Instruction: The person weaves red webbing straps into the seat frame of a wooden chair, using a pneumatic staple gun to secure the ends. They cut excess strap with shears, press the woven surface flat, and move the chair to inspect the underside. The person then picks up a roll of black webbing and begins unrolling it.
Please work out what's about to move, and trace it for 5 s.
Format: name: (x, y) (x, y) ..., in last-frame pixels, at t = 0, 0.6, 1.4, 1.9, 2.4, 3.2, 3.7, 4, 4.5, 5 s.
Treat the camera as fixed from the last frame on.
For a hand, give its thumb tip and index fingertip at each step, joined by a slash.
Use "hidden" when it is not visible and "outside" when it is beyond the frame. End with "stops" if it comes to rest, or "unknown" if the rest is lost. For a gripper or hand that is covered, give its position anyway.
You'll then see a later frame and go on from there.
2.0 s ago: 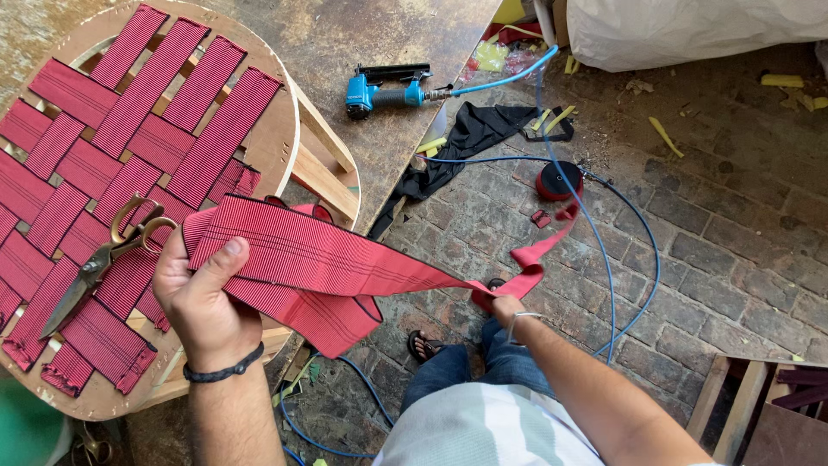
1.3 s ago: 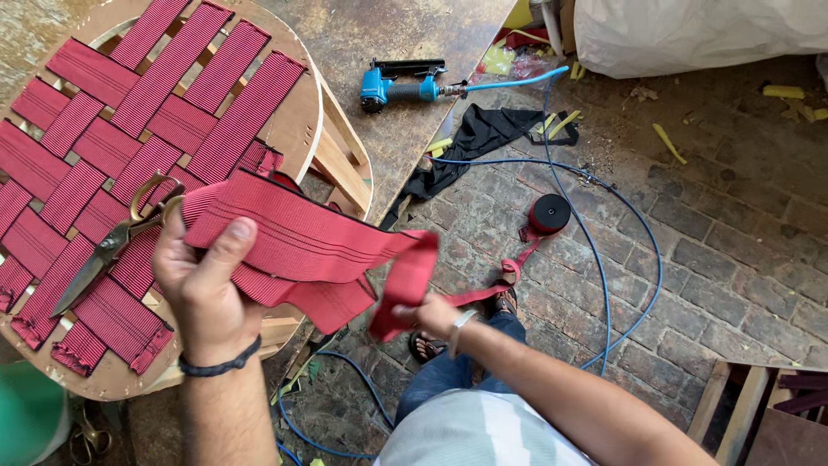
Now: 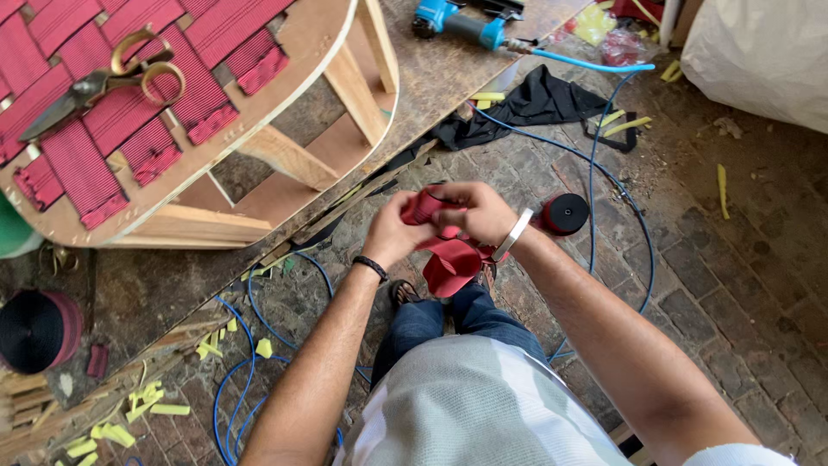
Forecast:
long red webbing strap: (442, 239) (382, 252) (308, 260) (329, 291) (315, 278) (367, 331) (338, 296) (344, 296) (349, 320) (333, 321)
left hand: (441, 227)/(427, 199) (357, 223)/(351, 216) (218, 272)/(208, 247) (235, 289)/(235, 264) (212, 275)/(203, 247) (355, 326)/(353, 297) (265, 279)/(254, 262) (289, 296)/(280, 286) (295, 313)/(301, 302) (301, 330)/(304, 279)
right hand: (440, 214)/(438, 206) (476, 210)/(472, 208) (376, 269)/(381, 221) (380, 296)/(367, 260) (378, 363)/(370, 356) (351, 310)/(348, 309) (399, 318)/(392, 306) (408, 322)/(412, 311) (429, 325)/(422, 320) (344, 320)/(350, 314)

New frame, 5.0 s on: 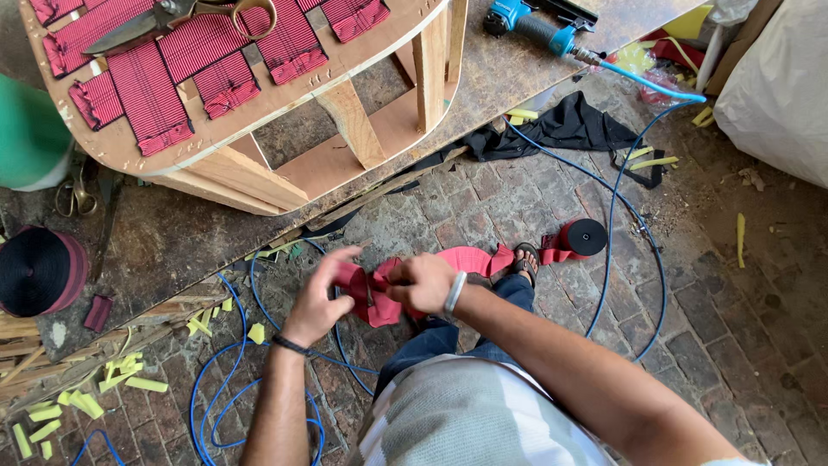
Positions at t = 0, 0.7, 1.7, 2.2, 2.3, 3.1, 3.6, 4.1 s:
long red webbing strap: (380, 295) (405, 278) (388, 267) (453, 262) (451, 263) (391, 298) (452, 254) (488, 262)
left hand: (351, 299)/(358, 249) (425, 276)/(402, 260) (336, 240)/(323, 236) (449, 271)/(430, 233) (442, 263)/(432, 229) (385, 270)/(403, 270) (458, 250)/(434, 223) (471, 239)/(456, 231)
right hand: (392, 296)/(395, 291) (368, 258)/(382, 255) (424, 251)/(425, 261) (428, 246)/(428, 249) (425, 245)/(432, 246) (416, 284)/(409, 255) (452, 227)/(462, 222) (471, 221)/(483, 219)

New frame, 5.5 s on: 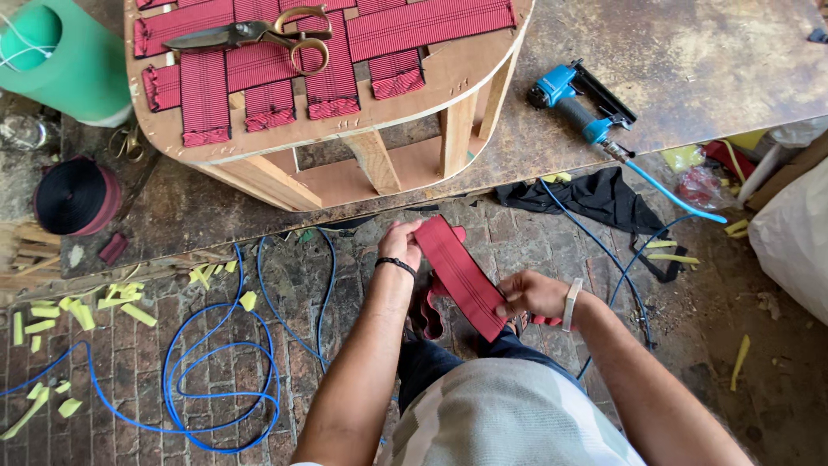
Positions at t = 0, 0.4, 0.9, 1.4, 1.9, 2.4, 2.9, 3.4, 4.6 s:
long red webbing strap: (459, 276) (472, 284) (465, 276) (470, 262) (472, 264) (453, 303) (427, 283) (430, 296) (436, 299)
left hand: (418, 221)/(408, 217) (470, 282)/(467, 262) (455, 275)/(448, 247) (394, 249)/(401, 250) (386, 243)/(401, 263) (330, 239)/(341, 233) (396, 263)/(414, 256) (329, 247)/(335, 242) (403, 261)/(412, 251)
right hand: (500, 313)/(496, 311) (479, 254)/(469, 259) (473, 268)/(475, 238) (539, 251)/(536, 228) (484, 240)/(483, 221) (532, 320)/(538, 297) (424, 276)/(427, 269) (517, 325)/(511, 313) (453, 303)/(453, 282)

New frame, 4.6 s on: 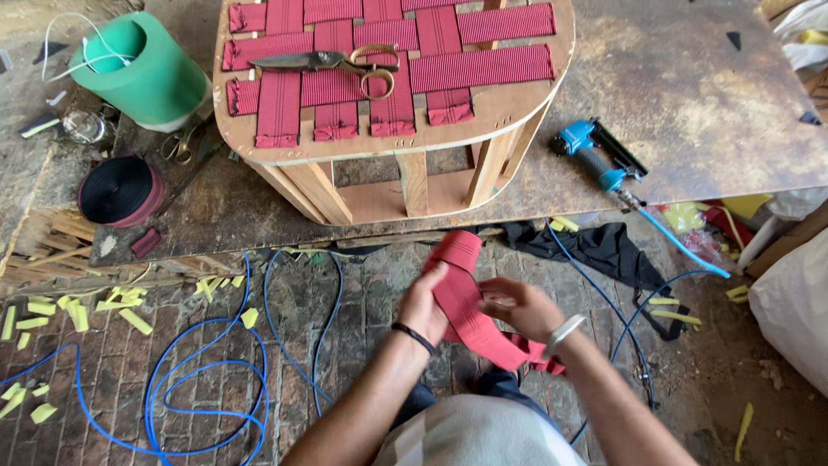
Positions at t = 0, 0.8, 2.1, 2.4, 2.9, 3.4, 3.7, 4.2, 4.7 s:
long red webbing strap: (466, 304) (516, 295) (495, 277) (534, 283) (582, 236) (470, 237) (478, 241) (565, 179) (532, 127)
left hand: (441, 264)/(448, 258) (460, 272)/(466, 273) (452, 237)/(457, 225) (534, 319)/(540, 306) (454, 285)/(452, 266) (443, 153)/(464, 152) (447, 148)/(466, 157) (581, 222)/(567, 208) (514, 55)/(513, 42)
right hand: (482, 309)/(482, 292) (546, 287)/(539, 287) (545, 312)/(543, 284) (581, 227)/(541, 228) (624, 207)/(616, 181) (502, 324)/(482, 304) (513, 297)/(502, 267) (583, 164)/(583, 129) (540, 117)/(533, 75)

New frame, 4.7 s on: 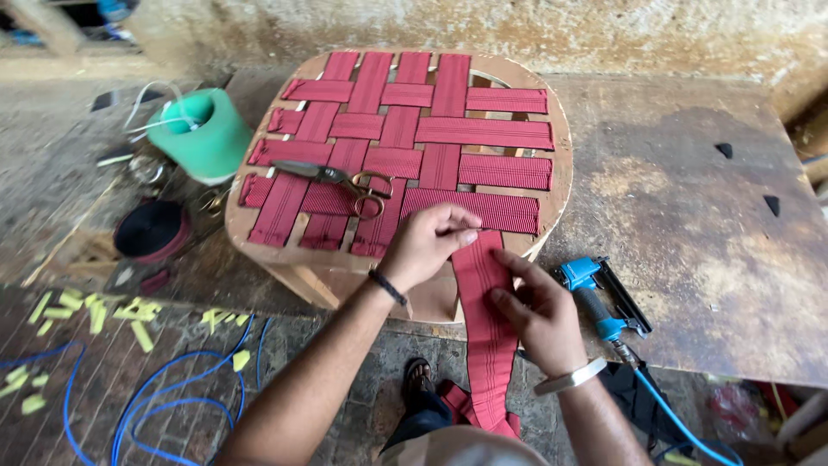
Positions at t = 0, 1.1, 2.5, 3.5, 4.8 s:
long red webbing strap: (485, 304) (499, 240) (485, 232) (505, 204) (513, 228)
left hand: (478, 234)/(481, 222) (523, 176)/(518, 175) (488, 183)/(503, 178) (499, 107)/(493, 80) (499, 108)/(495, 106)
right hand: (494, 297)/(496, 255) (500, 196)/(509, 183) (496, 232)/(502, 215) (459, 117)/(489, 109) (460, 118)/(482, 116)

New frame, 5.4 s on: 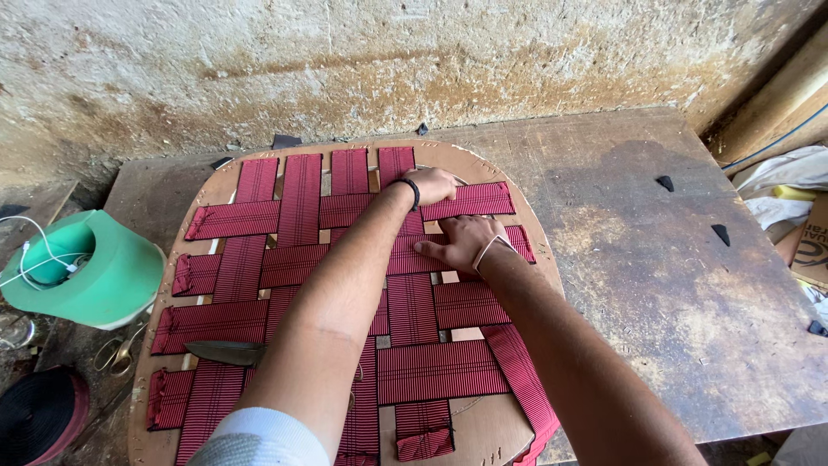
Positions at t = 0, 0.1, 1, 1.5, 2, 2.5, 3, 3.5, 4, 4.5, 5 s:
long red webbing strap: (512, 360) (513, 358) (514, 347) (498, 351) (463, 252) (469, 248) (471, 250) (472, 252) (470, 252) (474, 251) (477, 245)
blue pneumatic staple gun: (596, 366) (596, 366) (596, 366) (596, 366) (596, 366) (596, 366) (596, 366) (596, 366) (603, 353) (594, 326) (514, 129)
left hand: (453, 200)/(457, 195) (450, 195)/(456, 188) (447, 162)/(441, 156) (450, 153)/(445, 149) (436, 139)/(427, 139) (446, 147)/(443, 128) (440, 141)/(441, 136) (447, 151)/(441, 148) (442, 145)/(441, 148) (451, 152)/(444, 147) (448, 149)/(444, 146)
right hand: (418, 247)/(451, 244) (427, 246)/(443, 224) (536, 406)/(579, 371) (532, 409)/(539, 379) (453, 152)/(454, 136) (455, 144)/(459, 133) (456, 142)/(462, 140) (457, 146)/(463, 140) (564, 374)/(580, 364) (585, 354)/(611, 338) (505, 143)/(510, 147)

